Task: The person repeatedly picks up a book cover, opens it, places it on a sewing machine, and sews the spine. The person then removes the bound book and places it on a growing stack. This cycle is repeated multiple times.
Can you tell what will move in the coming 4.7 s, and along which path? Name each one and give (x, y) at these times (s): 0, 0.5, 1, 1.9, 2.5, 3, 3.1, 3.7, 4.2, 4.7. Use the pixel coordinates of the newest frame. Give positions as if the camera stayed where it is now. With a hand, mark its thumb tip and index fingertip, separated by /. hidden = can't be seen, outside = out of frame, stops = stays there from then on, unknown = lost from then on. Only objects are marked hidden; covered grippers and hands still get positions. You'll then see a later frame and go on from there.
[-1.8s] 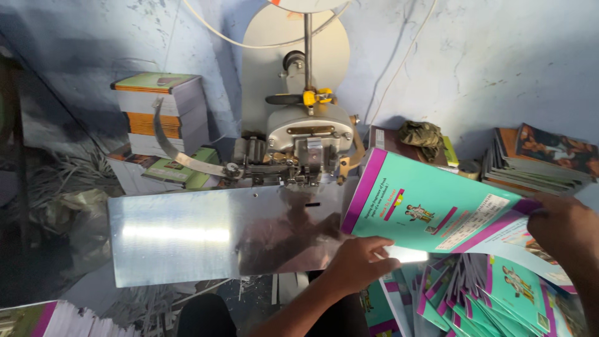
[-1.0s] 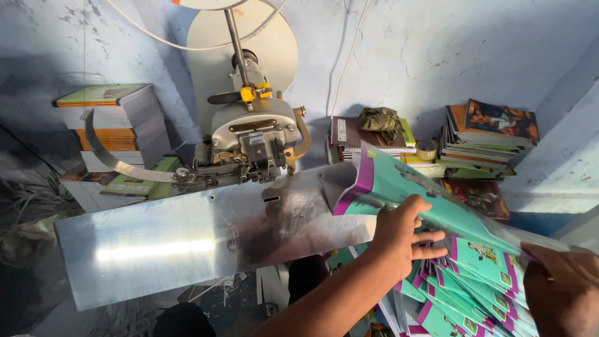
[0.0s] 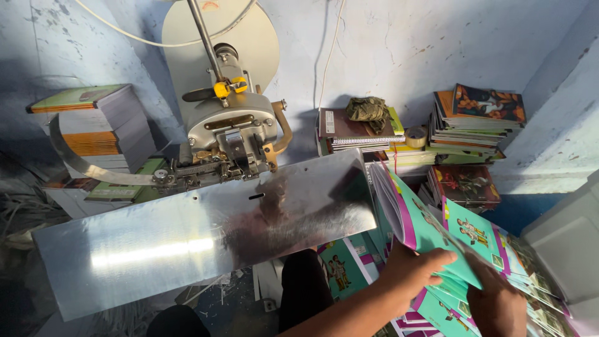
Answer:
teal and purple notebook: (449, 255) (502, 231) (502, 262) (472, 270) (472, 270) (472, 270) (472, 270) hidden hidden hidden
left hand: (449, 255)/(438, 241) (406, 215)/(381, 202) (388, 234)/(371, 221) (326, 222)/(310, 202) (233, 241)/(221, 219) (156, 255)/(138, 236) (153, 256)/(133, 237) (111, 283)/(97, 267) (58, 336)/(33, 321) outside
right hand: (475, 287)/(470, 252) (525, 270)/(515, 241) (494, 285)/(485, 264) (435, 220)/(441, 210) (293, 215)/(290, 196) (224, 242)/(218, 224) (212, 247)/(204, 230) (130, 259)/(113, 245) (111, 272)/(95, 254) (103, 275)/(91, 256)

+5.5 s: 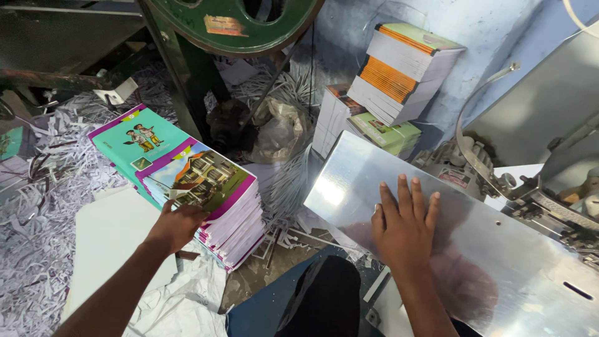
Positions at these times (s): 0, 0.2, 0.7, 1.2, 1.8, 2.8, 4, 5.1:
teal and purple notebook: (168, 161) (165, 161) (143, 168) (155, 174) (184, 175) (222, 194) (232, 194) (310, 215)
left hand: (196, 226)/(206, 213) (197, 235)/(208, 212) (212, 232)/(216, 222) (224, 255)/(228, 234) (243, 190)/(240, 166) (270, 166)/(269, 160) (290, 172)/(281, 162) (248, 142)/(245, 143)
right hand: (379, 207)/(383, 186) (377, 205)/(384, 184) (252, 223)/(256, 229) (246, 232)/(245, 232) (280, 221)/(284, 206) (317, 216)/(321, 202) (321, 220)/(321, 220) (437, 273)/(434, 262)

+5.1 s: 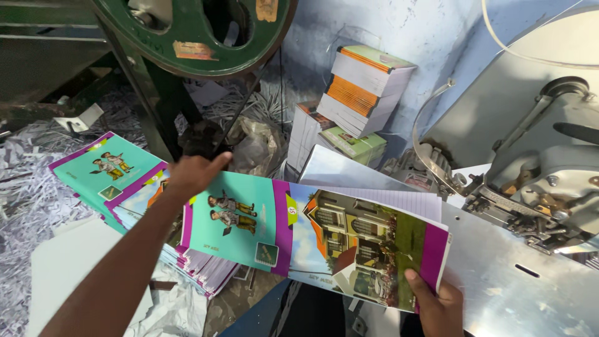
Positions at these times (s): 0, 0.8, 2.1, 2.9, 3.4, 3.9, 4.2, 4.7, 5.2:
teal and purple notebook: (285, 229) (285, 214) (259, 220) (232, 198) (243, 162) (248, 152) (254, 146) (260, 165) (287, 180)
left hand: (223, 163)/(220, 164) (129, 195)/(155, 187) (132, 161)/(126, 151) (103, 148)/(95, 140) (121, 96)/(112, 87) (142, 80)/(133, 71) (151, 64)/(144, 54) (174, 87)/(172, 81) (211, 106)/(210, 100)
right hand: (412, 275)/(409, 266) (416, 274)/(414, 256) (443, 260)/(429, 256) (388, 257)/(379, 215) (393, 220)/(390, 187) (386, 216)/(382, 193) (386, 210)/(384, 184) (382, 218)/(376, 208) (418, 216)/(422, 230)

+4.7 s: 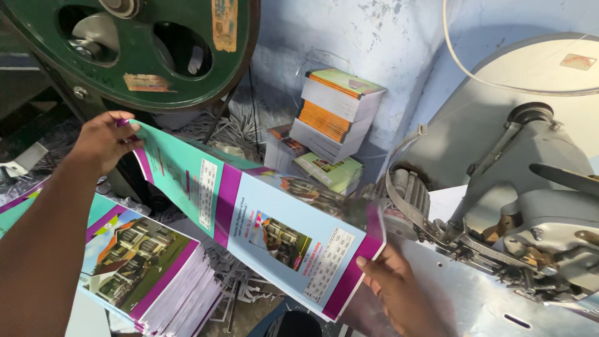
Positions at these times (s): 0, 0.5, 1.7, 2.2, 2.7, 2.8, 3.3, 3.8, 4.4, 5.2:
teal and purple notebook: (229, 206) (260, 220) (333, 256) (363, 269) (367, 273) (368, 273) (370, 275) (375, 277) (400, 291) (423, 301)
left hand: (134, 125)/(131, 118) (176, 141)/(176, 134) (246, 170)/(248, 162) (269, 179)/(272, 171) (272, 181)/(275, 174) (274, 182)/(277, 174) (274, 183)/(278, 175) (278, 184)/(274, 172) (298, 198)/(292, 179) (315, 205)/(308, 184)
right hand: (363, 260)/(356, 246) (399, 254)/(406, 268) (495, 314)/(537, 306) (534, 332)/(562, 300) (533, 324)/(569, 301) (535, 324)/(571, 301) (540, 328)/(575, 307) (549, 329)/(586, 309) (541, 329)/(563, 296) outside

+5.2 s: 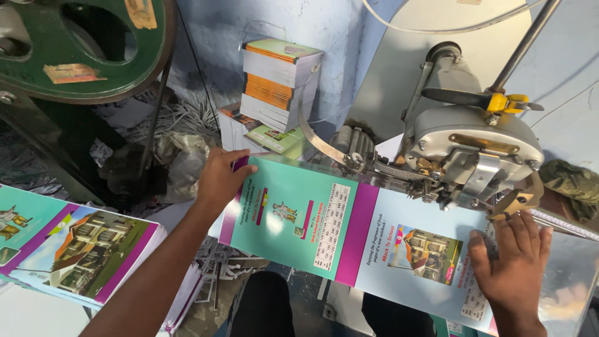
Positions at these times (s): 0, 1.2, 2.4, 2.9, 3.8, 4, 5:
teal and purple notebook: (358, 235) (393, 246) (434, 257) (457, 264) (467, 268) (483, 271) (515, 276)
left hand: (254, 170)/(246, 151) (285, 179)/(276, 159) (312, 197)/(308, 177) (332, 204)/(329, 183) (340, 208)/(340, 187) (353, 211)/(352, 191) (373, 222)/(377, 199)
right hand: (474, 240)/(498, 226) (459, 234)/(477, 210) (452, 231)/(470, 205) (476, 237)/(496, 222) (457, 238)/(481, 212) (446, 236)/(463, 207) (476, 242)/(497, 223)

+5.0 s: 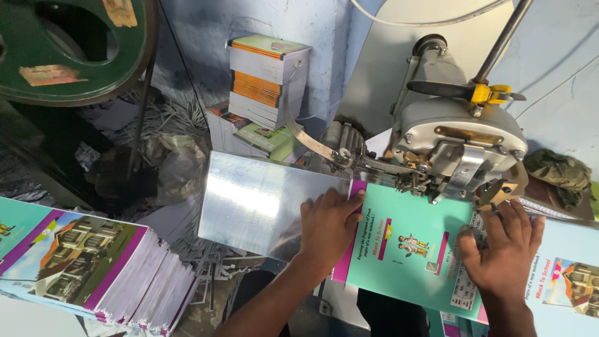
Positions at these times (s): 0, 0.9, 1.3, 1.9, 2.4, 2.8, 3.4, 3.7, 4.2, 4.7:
teal and purple notebook: (501, 267) (533, 268) (556, 270) (566, 273) (563, 290) (574, 289) outside outside outside outside
left hand: (361, 218)/(364, 194) (381, 225)/(385, 202) (391, 239)/(397, 213) (396, 241)/(405, 216) (402, 246)/(412, 221) (410, 249)/(423, 222) (461, 284)/(462, 251) (519, 262)/(512, 297) (533, 297)/outside outside
right hand: (464, 234)/(484, 214) (446, 230)/(453, 199) (466, 232)/(472, 202) (475, 233)/(485, 209) (505, 254)/(507, 207) (586, 280)/(572, 224) outside outside outside outside

